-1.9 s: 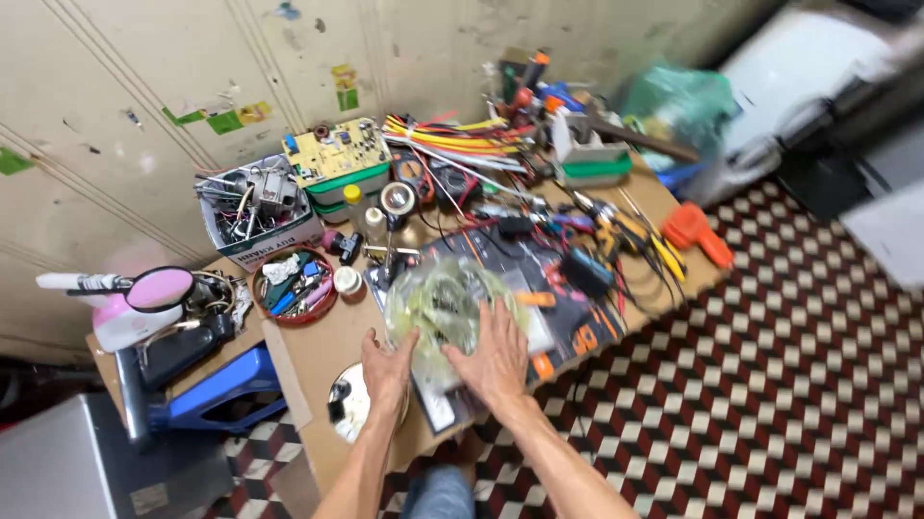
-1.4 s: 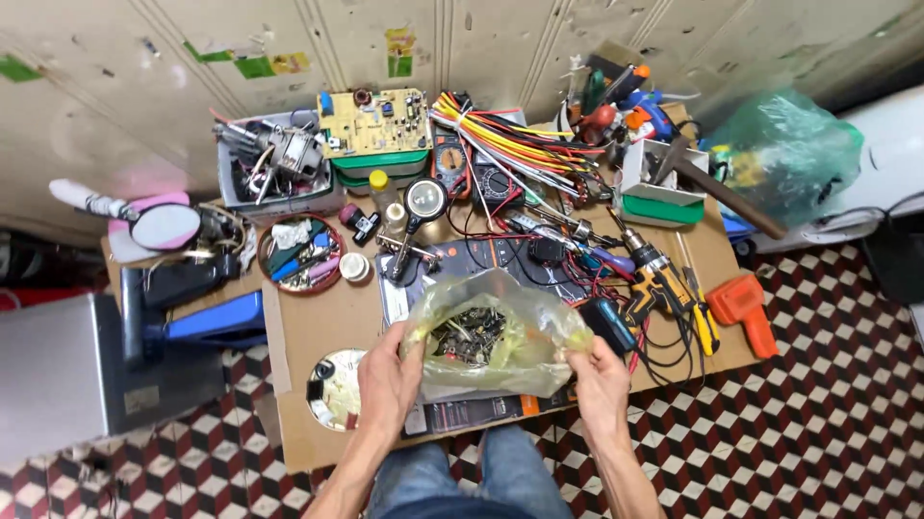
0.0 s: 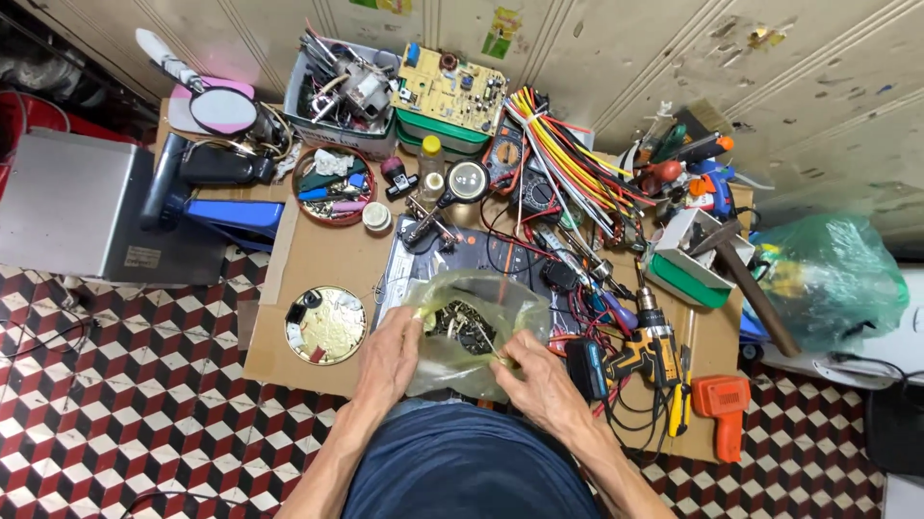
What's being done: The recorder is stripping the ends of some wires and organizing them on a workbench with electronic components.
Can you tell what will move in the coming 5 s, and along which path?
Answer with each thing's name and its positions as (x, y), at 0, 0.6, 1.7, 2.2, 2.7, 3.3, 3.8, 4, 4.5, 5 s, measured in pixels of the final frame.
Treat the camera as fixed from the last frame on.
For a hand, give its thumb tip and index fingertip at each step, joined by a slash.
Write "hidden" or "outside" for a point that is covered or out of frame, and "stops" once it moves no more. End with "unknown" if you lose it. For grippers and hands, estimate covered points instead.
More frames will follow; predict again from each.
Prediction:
yellow plastic bag of parts: (469, 334) (455, 328) (456, 309) (449, 378) (377, 439) outside outside outside outside outside
left hand: (413, 319)/(418, 317) (423, 319)/(430, 309) (474, 348)/(478, 334) (451, 410)/(409, 328) (368, 442)/(364, 436) outside outside outside outside outside
right hand: (495, 367)/(507, 363) (485, 328)/(479, 317) (459, 355)/(458, 334) (456, 390)/(438, 361) (411, 390)/(387, 370) (366, 515)/(365, 502) outside outside outside outside

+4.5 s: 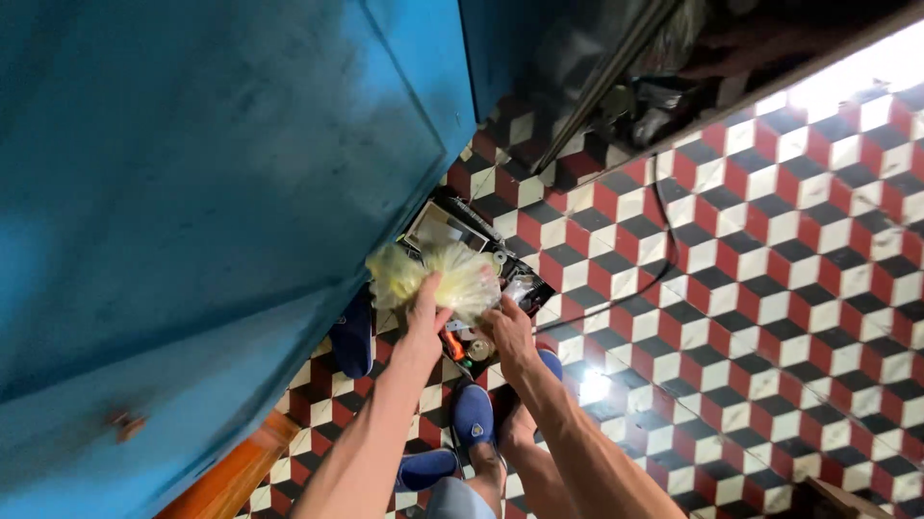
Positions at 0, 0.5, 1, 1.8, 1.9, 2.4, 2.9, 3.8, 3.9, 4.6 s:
yellow plastic bag of parts: (436, 281) (374, 291) stops
left hand: (435, 277)/(436, 276) (447, 283)/(448, 299) (467, 450)/(470, 447) outside outside outside outside outside outside outside
right hand: (486, 313)/(485, 293) (477, 295)/(471, 290) (516, 473)/(515, 460) outside outside outside outside outside outside outside

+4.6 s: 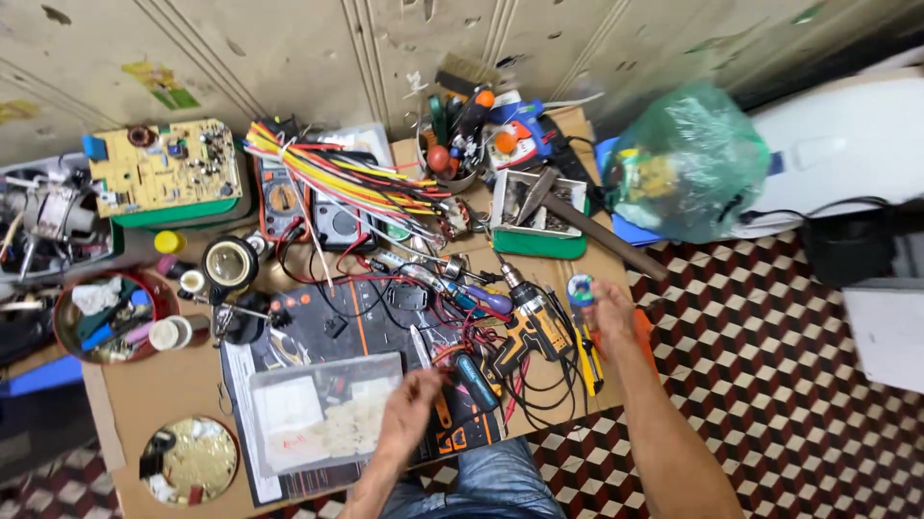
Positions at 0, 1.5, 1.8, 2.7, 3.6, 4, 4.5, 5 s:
blue solder spool: (582, 291) (573, 268) stops
orange utility knife: (427, 368) (486, 312) (509, 156) (484, 159) stops
round gold tin lid: (188, 460) (188, 460) (188, 460) (188, 460) (188, 460) (188, 460) (188, 460) (176, 478)
left hand: (433, 379)/(437, 379) (397, 325)/(427, 326) (352, 368)/(353, 364) (352, 353)/(346, 356) (393, 360)/(390, 359) (328, 385)/(332, 364) (68, 382)/(79, 372) (97, 497)/(100, 492)
right hand: (595, 284)/(590, 287) (483, 328)/(482, 308) (481, 161)/(500, 160) (432, 339)/(435, 328) (421, 332)/(428, 328) (336, 392)/(339, 382) (322, 402)/(327, 394) (302, 415)/(311, 408)

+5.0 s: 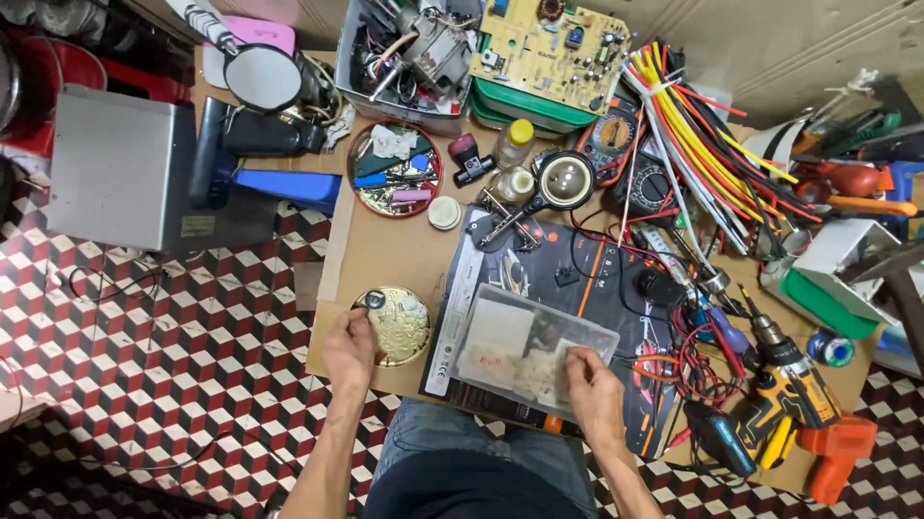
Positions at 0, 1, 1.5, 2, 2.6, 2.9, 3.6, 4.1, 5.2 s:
round gold tin lid: (391, 326) (410, 310) (395, 297) (388, 174) (398, 169) stops
metal tweezers: hidden hidden hidden (458, 343) (489, 362) (523, 388) (586, 387) (625, 387) (612, 406)
small black square component: (566, 275) (566, 275) (566, 275) (566, 275) (566, 275) (566, 275) (566, 275) (565, 285) (480, 193)
left hand: (365, 318)/(361, 312) (364, 308)/(356, 308) (348, 291)/(354, 280) (336, 175)/(340, 169) (415, 295)/(411, 279) (425, 301)/(419, 297) (491, 326)/(479, 314) (570, 322)/(575, 295) (502, 327)/(477, 305)
right hand: (568, 357)/(567, 351) (448, 281)/(454, 277) (465, 254)/(482, 257) (465, 324)/(466, 330) (492, 355)/(482, 361) (529, 368)/(517, 376) (614, 388)/(603, 387) (612, 396)/(603, 395) (596, 396)/(599, 384)

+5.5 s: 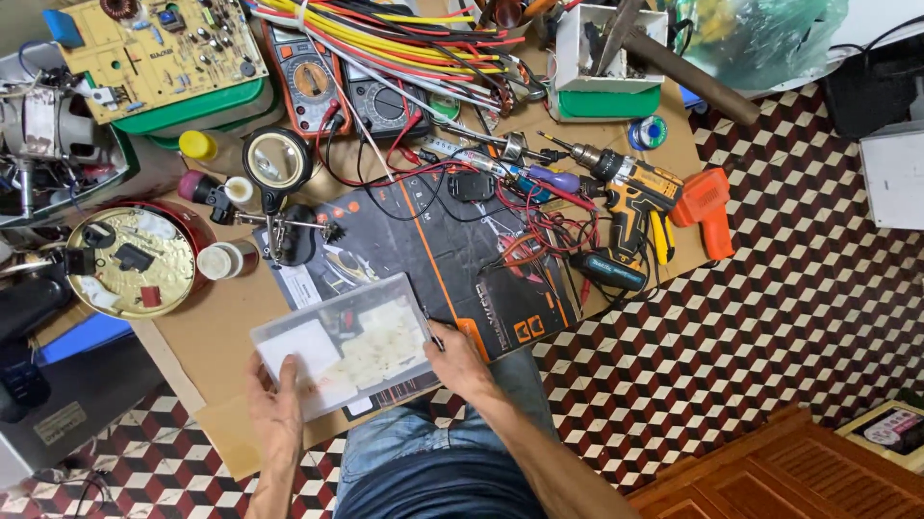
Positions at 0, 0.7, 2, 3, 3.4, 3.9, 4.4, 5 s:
metal tweezers: (436, 342) (460, 330) (601, 260) hidden hidden hidden hidden hidden
orange-handled pliers: (517, 252) (517, 252) (517, 252) (522, 307) (536, 259) (614, 47) outside hidden
bundle of colored wire sleeves: (383, 40) (383, 40) (383, 40) (383, 40) (383, 40) (383, 40) (394, 51) outside
left hand: (290, 361)/(263, 349) (428, 321)/(453, 317) (498, 294)/(486, 264) (513, 338)/(507, 331) (520, 307)/(518, 294) (525, 122)/(504, 106) (340, 59)/outside outside
right hand: (430, 339)/(433, 319) (459, 339)/(455, 327) (600, 261)/(587, 255) (520, 20)/(516, 15) (550, 35)/(543, 9) outside outside outside

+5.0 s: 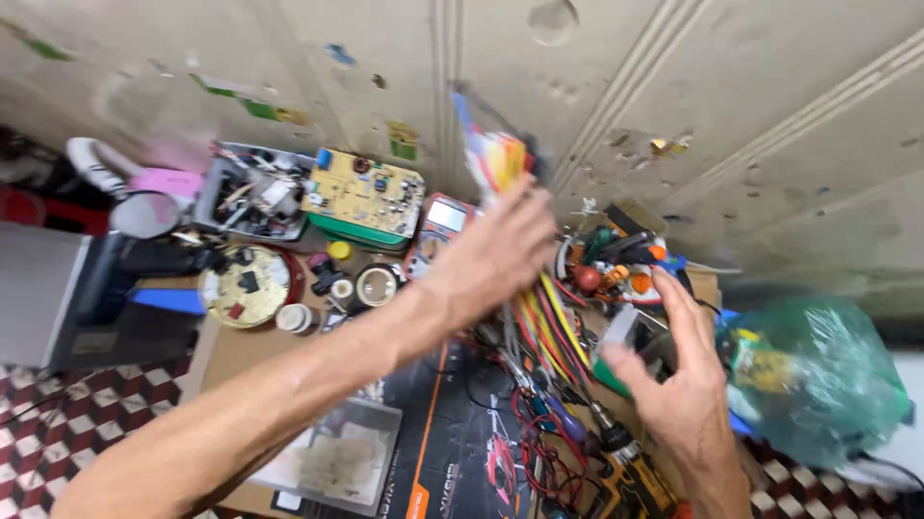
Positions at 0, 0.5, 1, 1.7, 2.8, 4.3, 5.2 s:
clear plastic parts box: (332, 454) (332, 454) (332, 454) (332, 454) (304, 440) (328, 430) (328, 430)
bundle of colored wire sleeves: (523, 252) (447, 361) (130, 252) (223, 132) (235, 137) stops
copper-wound motor stator: (558, 324) (558, 324) (558, 324) (558, 324) (553, 325) (348, 429) (382, 409)
left hand: (514, 259)/(539, 234) (388, 448)/(352, 362) (150, 284)/(119, 220) (242, 152)/(248, 141) (277, 451)/(227, 423) (338, 435)/(336, 415) (379, 409)/(372, 378)
right hand: (616, 337)/(661, 277) (451, 448)/(445, 437) (347, 455)/(350, 426) (362, 495)/(379, 485) (548, 334)/(576, 336) (327, 477)/(352, 432) (526, 377)/(537, 355)

